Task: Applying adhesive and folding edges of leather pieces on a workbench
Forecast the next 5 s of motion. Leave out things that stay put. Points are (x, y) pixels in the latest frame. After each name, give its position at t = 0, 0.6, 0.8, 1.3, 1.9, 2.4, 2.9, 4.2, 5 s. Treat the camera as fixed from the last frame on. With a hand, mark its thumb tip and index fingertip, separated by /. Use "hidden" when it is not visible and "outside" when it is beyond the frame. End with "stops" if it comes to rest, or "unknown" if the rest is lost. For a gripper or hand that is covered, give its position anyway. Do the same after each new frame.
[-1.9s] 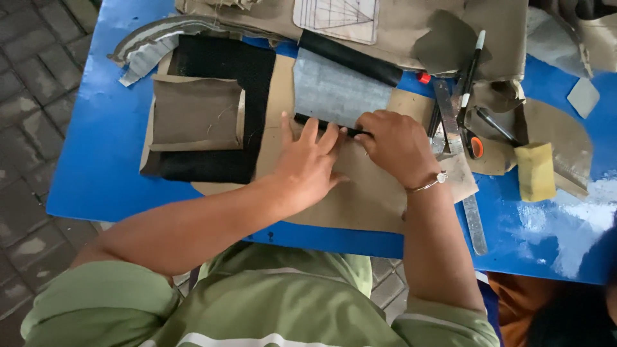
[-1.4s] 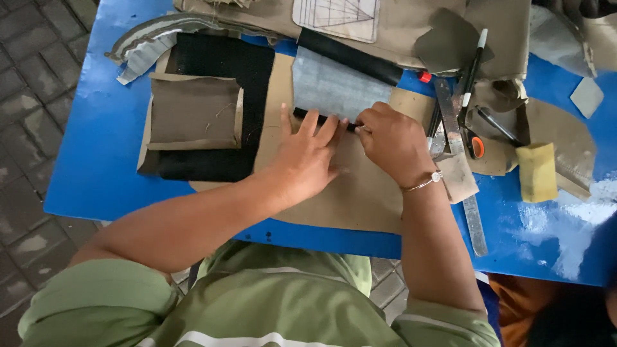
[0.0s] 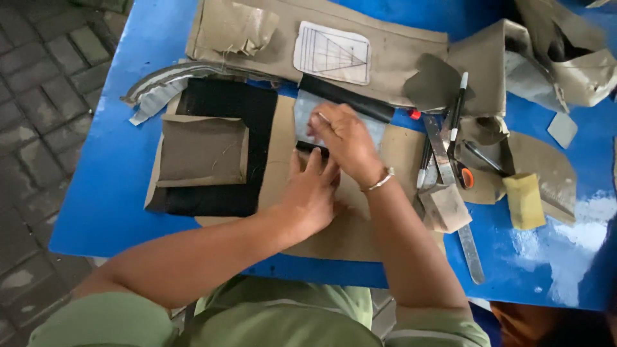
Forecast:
black leather piece with pale grey backing: (343, 114) (341, 119) (342, 118) (342, 116) (343, 116) (344, 116) (343, 118) (338, 117) (333, 122)
small white glue tube: (318, 123) (363, 134) (369, 136) (369, 134) (375, 135) (374, 136) (371, 138) hidden hidden
left hand: (345, 200)/(335, 171) (349, 201)/(341, 156) (350, 202)/(340, 157) (353, 203)/(341, 157) (352, 202)/(340, 156) (352, 202)/(341, 156) (351, 200)/(342, 157) (321, 157)/(323, 161) (340, 190)/(339, 157)
right hand: (310, 120)/(309, 119) (352, 127)/(351, 129) (359, 131)/(359, 132) (361, 134)/(362, 134) (367, 131)/(365, 134) (365, 131)/(364, 134) (365, 133)/(363, 135) (355, 163)/(364, 158) (354, 166)/(361, 162)

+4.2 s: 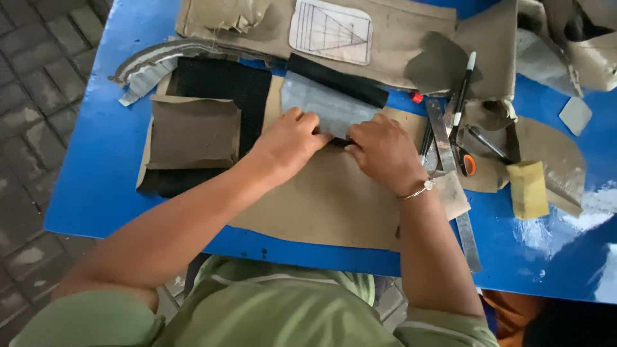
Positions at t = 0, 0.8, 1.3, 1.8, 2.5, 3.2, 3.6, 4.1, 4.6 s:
small white glue tube: hidden hidden (355, 120) (291, 114) (351, 128) (349, 138) (348, 144) stops
left hand: (314, 143)/(317, 148) (334, 178)/(334, 143) (337, 196)/(338, 151) (330, 189)/(332, 159) (335, 196)/(338, 151) (338, 196)/(331, 147) (338, 188)/(329, 137) (331, 158)/(329, 126) (315, 140)/(319, 140)
right hand: (350, 150)/(360, 145) (350, 153)/(357, 149) (349, 119)/(344, 102) (284, 119)/(283, 112) (344, 129)/(344, 123) (351, 142)/(357, 128) (350, 147)/(359, 145) (350, 141)/(356, 139) (351, 147)/(357, 150)

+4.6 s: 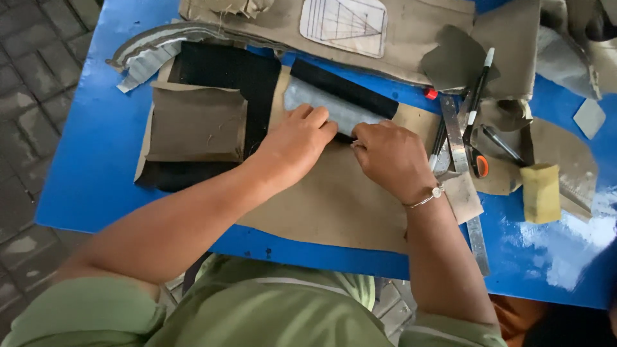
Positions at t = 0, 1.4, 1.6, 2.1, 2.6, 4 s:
small white glue tube: (356, 144) (311, 96) (311, 98) (353, 112) (370, 121) (377, 123)
left hand: (325, 136)/(329, 136) (337, 174)/(331, 146) (336, 171)/(333, 146) (337, 183)/(332, 135) (340, 182)/(334, 135) (329, 137)/(334, 138)
right hand: (362, 144)/(368, 148) (300, 96)/(296, 92) (298, 98)/(294, 91) (344, 109)/(340, 107) (362, 115)/(361, 113) (371, 120)/(370, 119)

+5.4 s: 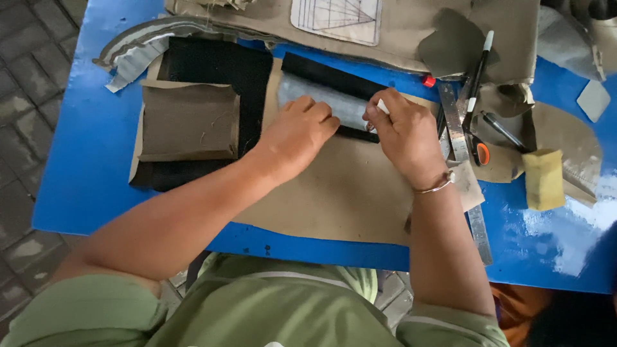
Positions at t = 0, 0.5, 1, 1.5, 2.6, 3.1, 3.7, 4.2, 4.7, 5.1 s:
small white glue tube: (377, 113) (369, 112) (318, 107) (372, 109) (376, 104) (333, 86) (337, 90) (378, 93) (391, 90) (382, 88)
left hand: (324, 131)/(329, 131) (331, 151)/(338, 140) (329, 158)/(331, 141) (327, 147)/(328, 138) (344, 166)/(337, 118) (336, 169)/(332, 130) (340, 168)/(335, 128) (338, 167)/(334, 124) (338, 161)/(337, 114) (338, 156)/(334, 110)
right hand: (369, 109)/(367, 106) (360, 113)/(361, 109) (314, 109)/(302, 98) (364, 111)/(366, 108) (371, 112)/(369, 82) (322, 82)/(322, 69) (325, 89)/(321, 83) (370, 95)/(371, 93) (383, 91)/(381, 87) (374, 89)/(375, 84)

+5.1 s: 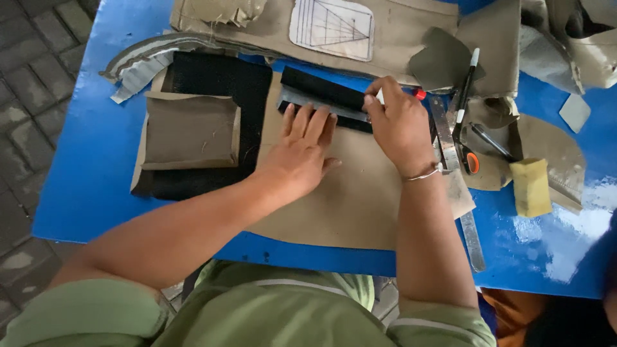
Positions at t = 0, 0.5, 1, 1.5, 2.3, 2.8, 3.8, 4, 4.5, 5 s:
black leather piece with pale grey backing: (330, 101) (331, 103) (329, 101) (326, 114) (325, 103) stops
small white glue tube: (377, 99) (299, 86) (366, 95) hidden hidden hidden (306, 116) (340, 121) (337, 116) (322, 109)
left hand: (336, 164)/(331, 121) (342, 171)/(332, 138) (332, 152)/(335, 122) (312, 133)/(315, 129) (309, 132)/(316, 134) (321, 165)/(333, 141) (327, 192)/(320, 150) (329, 195)/(322, 145) stops
right hand: (370, 101)/(370, 96) (291, 89)/(287, 79) (352, 98)/(353, 91) (354, 117)/(342, 109) (345, 107)/(334, 81) (360, 108)/(362, 80) (298, 117)/(295, 104) (334, 124)/(332, 113) (329, 123)/(326, 112) (311, 115)/(311, 104)

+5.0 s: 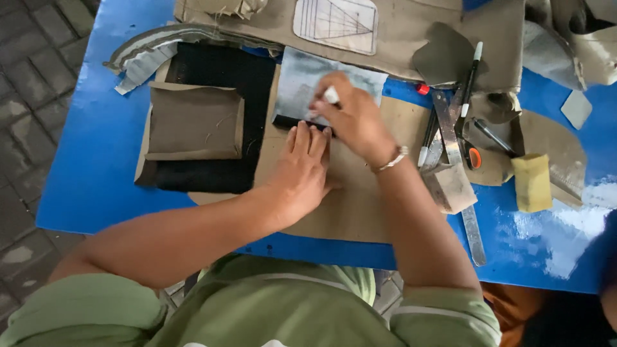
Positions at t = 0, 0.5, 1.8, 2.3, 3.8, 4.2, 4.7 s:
black leather piece with pale grey backing: (326, 93) (329, 93) (327, 89) (327, 89) (329, 91) (328, 85) (331, 81)
small white glue tube: (326, 100) hidden (379, 95) (286, 84) (384, 108) hidden hidden
left hand: (335, 188)/(323, 137) (336, 186)/(324, 133) (342, 172)/(328, 122) (331, 170)/(329, 135) (337, 174)/(325, 131) (337, 154)/(329, 107) (323, 130)/(336, 107)
right hand: (315, 106)/(315, 96) (351, 135)/(346, 126) (370, 103)/(369, 68) (276, 84)/(275, 78) (375, 108)/(376, 105) (377, 119)/(372, 102) (367, 134)/(358, 113)

